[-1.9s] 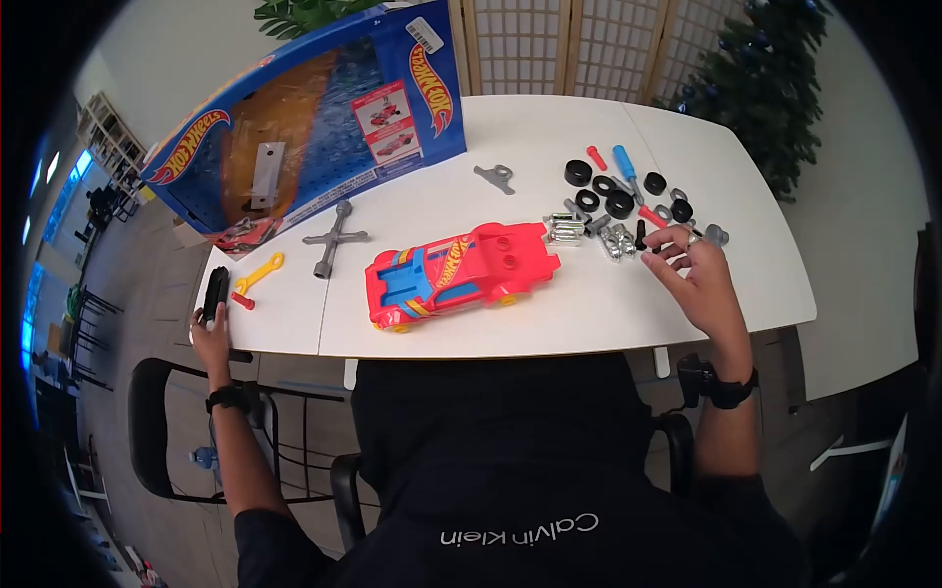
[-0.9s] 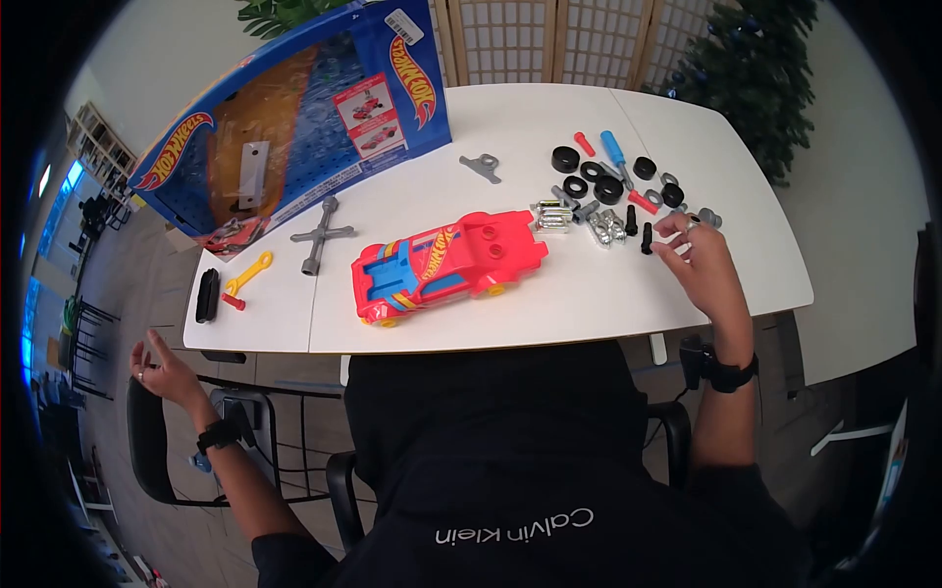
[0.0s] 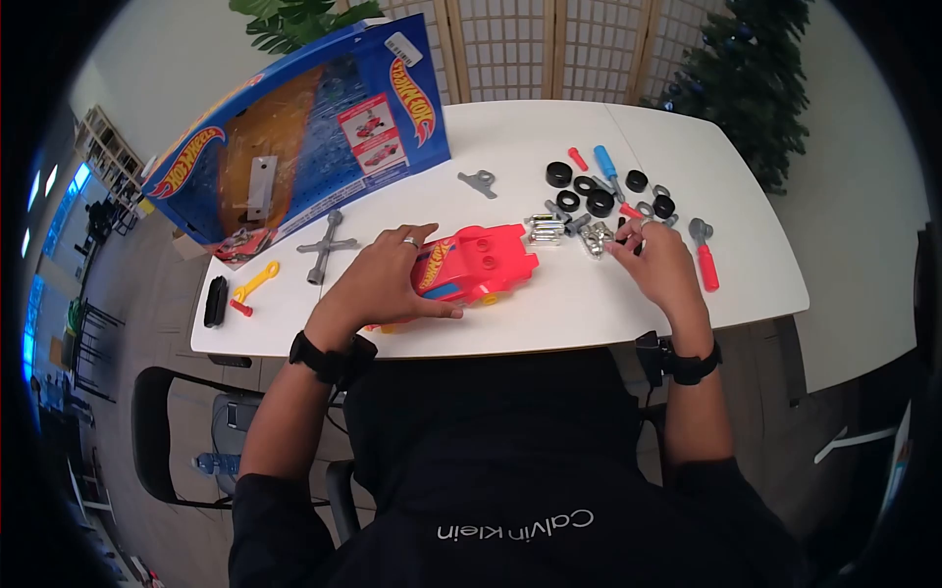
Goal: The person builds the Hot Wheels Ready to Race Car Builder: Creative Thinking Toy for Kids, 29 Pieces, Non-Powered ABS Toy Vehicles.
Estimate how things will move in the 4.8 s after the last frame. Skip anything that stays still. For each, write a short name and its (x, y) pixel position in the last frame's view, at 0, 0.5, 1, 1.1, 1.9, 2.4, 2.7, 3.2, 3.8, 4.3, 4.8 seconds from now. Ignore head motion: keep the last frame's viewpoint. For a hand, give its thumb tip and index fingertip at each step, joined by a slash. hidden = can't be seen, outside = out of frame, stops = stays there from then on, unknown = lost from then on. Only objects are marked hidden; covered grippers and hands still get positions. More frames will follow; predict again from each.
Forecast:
red and yellow toy car body: (456, 270) (446, 248) (397, 307) (405, 312) (453, 370) (406, 358) (406, 371) (418, 382) (433, 379) stops
wide black toy wheel: (599, 203) (599, 203) (601, 195) (602, 179) (450, 328) (384, 301) (381, 315) (405, 329) (429, 320) (428, 328) (432, 329)
thin black wheel ring: (568, 200) (568, 200) (568, 200) (568, 200) (568, 200) (568, 200) (568, 200) (571, 203) (464, 277) (425, 331) (429, 330)
left hand: (458, 316)/(429, 221) (452, 287)/(423, 204) (404, 328)/(389, 253) (412, 326)/(396, 258) (455, 355)/(441, 298) (378, 318)/(408, 298) (369, 331)/(411, 299) (400, 352)/(403, 298) (425, 342)/(416, 294) (440, 356)/(419, 290) (411, 323)/(420, 295)
right hand: (611, 246)/(624, 237) (627, 208)/(629, 181) (602, 207)/(607, 183) (592, 196)/(599, 169) (453, 347)/(480, 323) (647, 211)/(655, 199) (628, 209)/(623, 192) (578, 215)/(576, 202) (464, 297)/(449, 256) (448, 359)/(421, 307) (439, 362)/(437, 310)

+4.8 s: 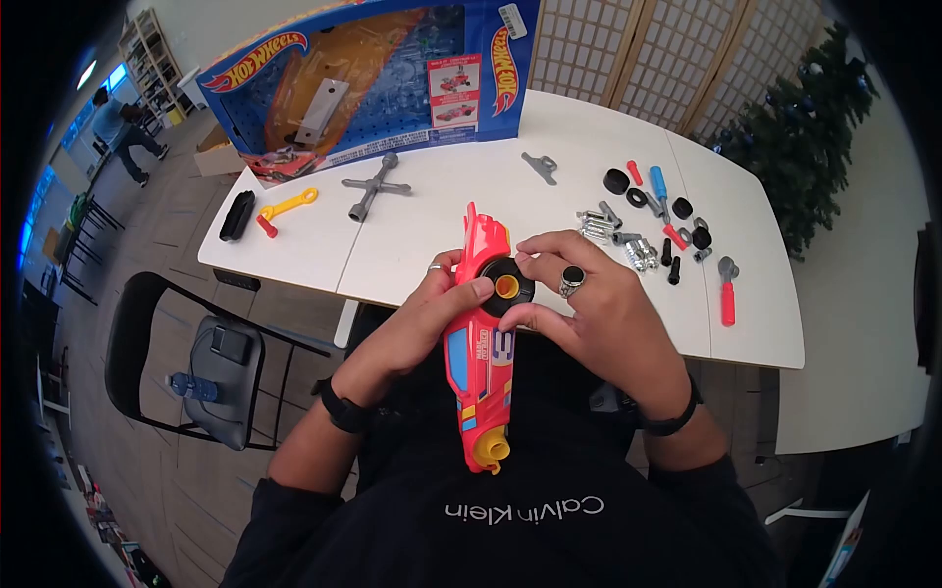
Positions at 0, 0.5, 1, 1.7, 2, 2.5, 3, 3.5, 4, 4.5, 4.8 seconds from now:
black plastic bolt: (674, 270) (674, 270) (674, 270) (674, 270) (674, 270) (677, 270) (612, 265) (530, 287) (522, 286) (524, 291) (525, 293)
wide black toy wheel: (497, 287) (495, 294) (499, 301) (496, 295) (486, 290) (470, 282) (503, 281) (511, 286) stops
thin black wheel ring: (506, 285) (504, 295) (510, 303) (505, 297) (502, 290) (471, 282) (505, 282) (519, 286) stops
left hand: (486, 274)/(483, 253) (494, 296)/(478, 259) (518, 330)/(474, 263) (510, 307)/(478, 258) (472, 276)/(482, 265) (446, 263)/(473, 267) (481, 256)/(491, 263) (502, 275)/(486, 259) stops
right hand: (509, 319)/(520, 267) (520, 284)/(513, 263) (520, 264)/(521, 264) (521, 286)/(517, 270) (516, 287)/(510, 263) (672, 272)/(683, 265) (638, 278)/(636, 255) (530, 307)/(534, 280) (551, 305)/(556, 282) (524, 318)/(550, 288) (522, 316)/(548, 287)

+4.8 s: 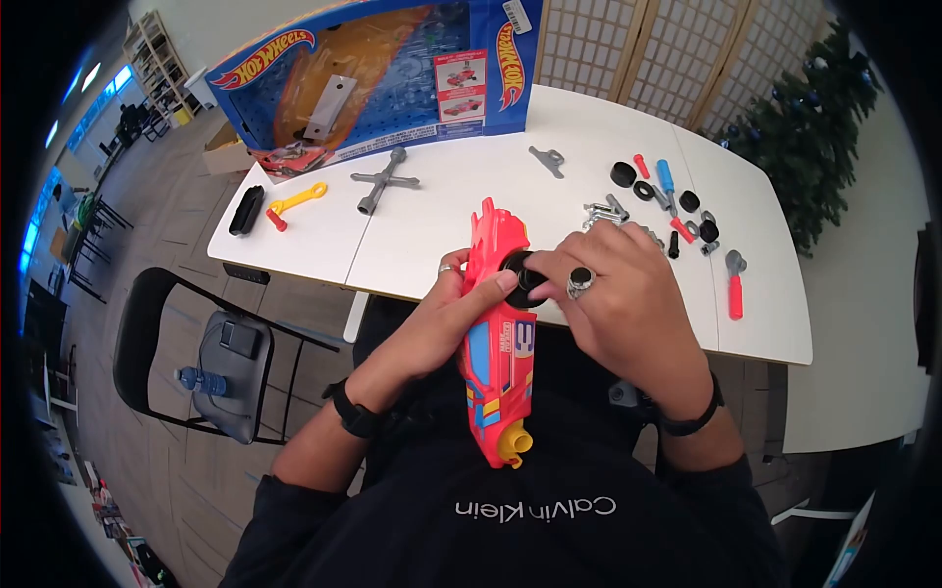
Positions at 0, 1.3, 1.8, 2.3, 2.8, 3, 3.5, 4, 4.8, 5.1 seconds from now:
red and yellow toy car body: (500, 337) (501, 346) (502, 346) (506, 350) (507, 350) (468, 318) (445, 329) (426, 321) (459, 333) (496, 295)
black plastic bolt: (530, 279) (535, 296) hidden hidden hidden (475, 254) hidden hidden hidden hidden
wide black toy wheel: (517, 279) (524, 295) (516, 284) (519, 288) (523, 290) (471, 254) (409, 276) (375, 276) (406, 264) (454, 235)
thin black wheel ring: (524, 279) (530, 295) hidden hidden hidden (471, 254) (392, 276) (364, 276) (422, 243) (442, 232)
wide black toy wheel: (623, 175) (623, 175) (623, 175) (623, 175) (623, 175) (623, 175) (622, 173) (601, 147) (491, 296) (529, 268)
left hand: (508, 265)/(484, 250) (511, 286)/(513, 273) (512, 283)/(506, 265) (516, 291)/(512, 270) (523, 296)/(508, 266) (434, 233)/(484, 238) (369, 242)/(482, 242) (347, 247)/(413, 250) (438, 280)/(447, 227) (482, 248)/(483, 204)
right hand: (527, 302)/(553, 273) (548, 319)/(546, 290) (558, 293)/(545, 278) (548, 313)/(543, 289) (549, 310)/(557, 295) (608, 188)/(642, 193) (620, 179)/(609, 150) (596, 160)/(590, 132) (508, 317)/(539, 239) (494, 314)/(524, 249)

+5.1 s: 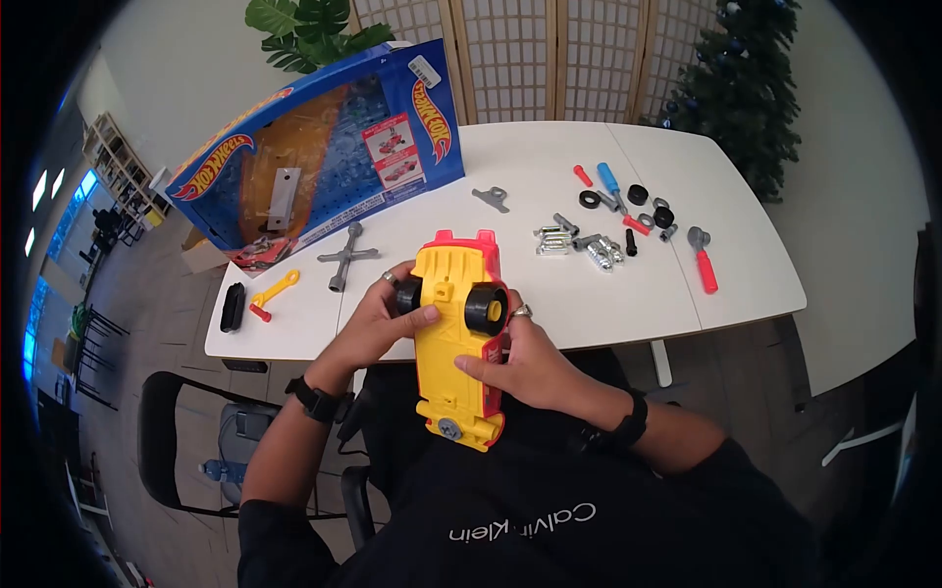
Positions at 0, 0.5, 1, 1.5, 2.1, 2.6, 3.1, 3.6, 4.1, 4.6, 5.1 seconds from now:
red and yellow toy car body: (459, 341) (516, 364) (523, 382) (516, 380) (508, 395) (507, 384) (494, 394) (526, 385) (526, 386) (523, 384) (517, 390)
black plastic bolt: (630, 243) (630, 243) (630, 243) (630, 243) (630, 243) (630, 243) (630, 243) (630, 246) (628, 243) (592, 285) (494, 380)
wide black toy wheel: (486, 309) (482, 356) (485, 384) (484, 383) (483, 388) (483, 386) (473, 386) (484, 383) stops
thin black wheel ring: (589, 198) (589, 198) (589, 198) (588, 195) (480, 381) (486, 383) (476, 382) (484, 384) stops
left hand: (434, 303)/(430, 261) (465, 385)/(482, 327) (470, 397)/(494, 358) (471, 412)/(488, 359) (469, 412)/(478, 367) (469, 412)/(483, 364) (471, 413)/(481, 362) (475, 414)/(489, 359) (475, 413)/(487, 359) (473, 413)/(484, 360) (471, 411)/(480, 364)
right hand: (458, 360)/(475, 293) (523, 386)/(502, 335) (600, 200)/(596, 183) (591, 205)/(581, 187) (494, 401)/(469, 369) (483, 414)/(506, 370) (483, 396)/(473, 370) (628, 252)/(626, 237) (636, 262)/(634, 246) (597, 301)/(596, 279) (522, 375)/(490, 365)

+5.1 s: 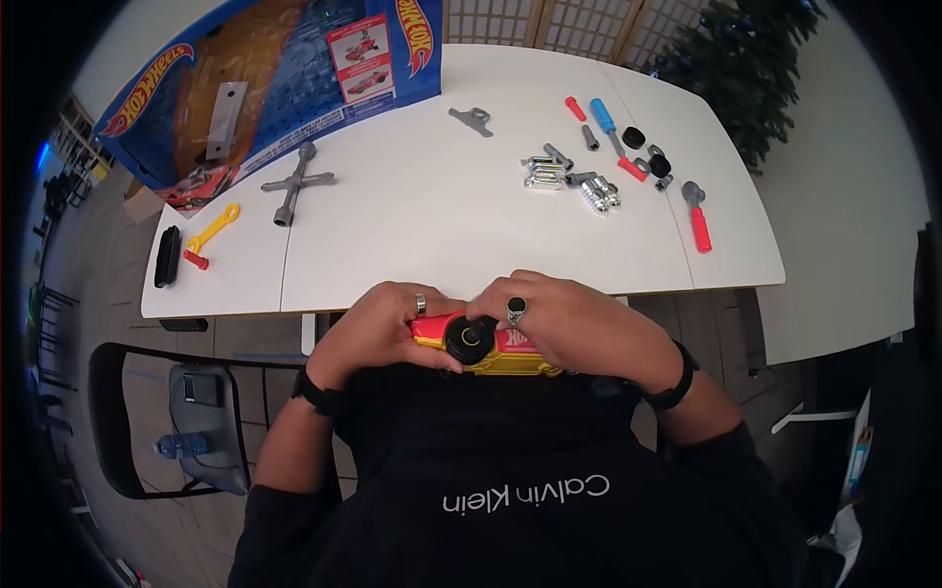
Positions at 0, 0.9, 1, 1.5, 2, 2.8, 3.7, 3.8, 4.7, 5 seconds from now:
red and yellow toy car body: (508, 347) (499, 354) (497, 356) (496, 357) (487, 362) (446, 344) (471, 219) (470, 220) (453, 225) (458, 220)
black plastic bolt: (475, 332) (471, 333) (470, 334) (468, 331) hidden hidden (404, 254) (407, 255) hidden hidden
wide black toy wheel: (469, 341) (468, 339) (466, 341) (467, 341) (465, 345) hidden (412, 247) (414, 248) (403, 275) (397, 279)
thin black wheel ring: (469, 338) (468, 336) (468, 338) (468, 338) (465, 342) hidden (412, 252) (415, 253) (403, 282) (398, 284)
left hand: (453, 374)/(463, 315) (455, 373)/(467, 307) (457, 372)/(469, 306) (453, 372)/(461, 311) (453, 374)/(458, 315) (470, 387)/(481, 316) (392, 274)/(408, 202) (395, 270)/(418, 201) (371, 295)/(404, 206) (443, 254)/(441, 146)
right hand: (518, 331)/(482, 319) (486, 337)/(508, 314) (475, 339)/(496, 319) (476, 343)/(488, 319) (492, 328)/(467, 329) (515, 355)/(514, 349) (630, 193)/(643, 190) (608, 202)/(619, 191) (640, 200)/(648, 187) (599, 227)/(609, 205)

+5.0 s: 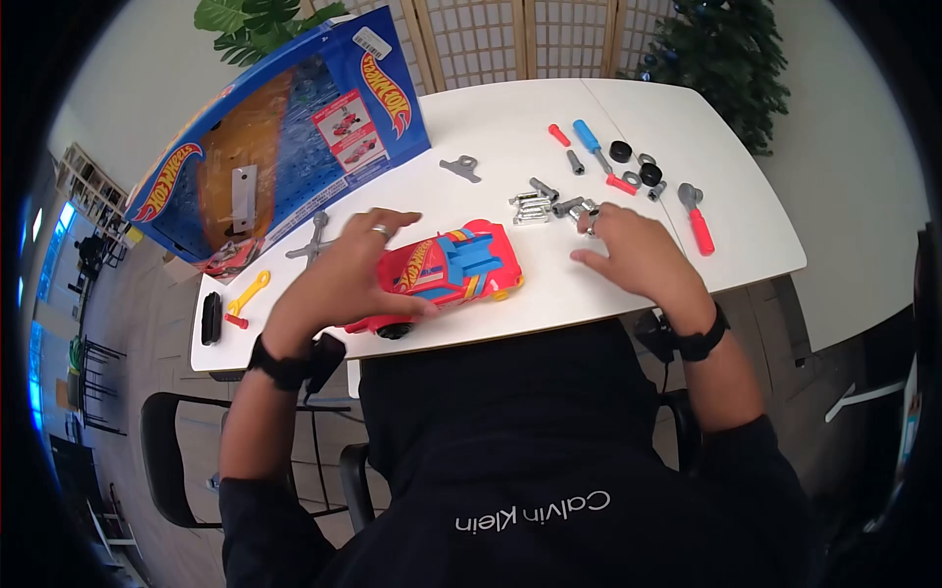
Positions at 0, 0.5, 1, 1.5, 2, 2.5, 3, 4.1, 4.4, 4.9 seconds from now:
red and yellow toy car body: (437, 273) (441, 271) (433, 271) (348, 261) (359, 263) (355, 269) (408, 325) (424, 366) (423, 364) (416, 362)
black plastic bolt: hidden hidden hidden hidden hidden (373, 364) (444, 409) (436, 439) (446, 440) (423, 431)
black plastic bolt: hidden hidden hidden (391, 364) (381, 364) (371, 364) (444, 409) (436, 439) (446, 440) (423, 431)
wide black toy wheel: hidden hidden hidden (401, 286) (399, 296) (398, 307) hidden hidden hidden hidden
wide black toy wheel: (391, 329) (399, 329) (395, 333) (396, 357) (377, 353) (375, 360) (435, 409) (436, 436) (442, 438) (425, 430)
thin black wheel ring: (393, 334) (399, 334) (396, 337) (392, 363) (383, 356) (373, 364) (443, 410) (436, 439) (447, 440) (423, 431)
small black toy wheel: (651, 173) (651, 173) (651, 173) (651, 173) (651, 173) (649, 174) (567, 160) (410, 280) (423, 287) (406, 285)
left hand: (427, 304)/(414, 210) (446, 312)/(430, 231) (439, 310)/(433, 228) (366, 330)/(354, 228) (379, 317)/(342, 207) (361, 301)/(360, 216) (396, 319)/(413, 264) (404, 334)/(437, 293) (375, 291)/(434, 288) (395, 294)/(435, 288)
right hand: (581, 253)/(590, 230) (562, 220)/(564, 189) (612, 232)/(635, 194) (627, 219)/(645, 195) (648, 245)/(668, 222) (655, 173)/(646, 151) (576, 180)/(569, 127) (582, 228)/(578, 197) (466, 331)/(423, 265) (593, 183)/(590, 160)

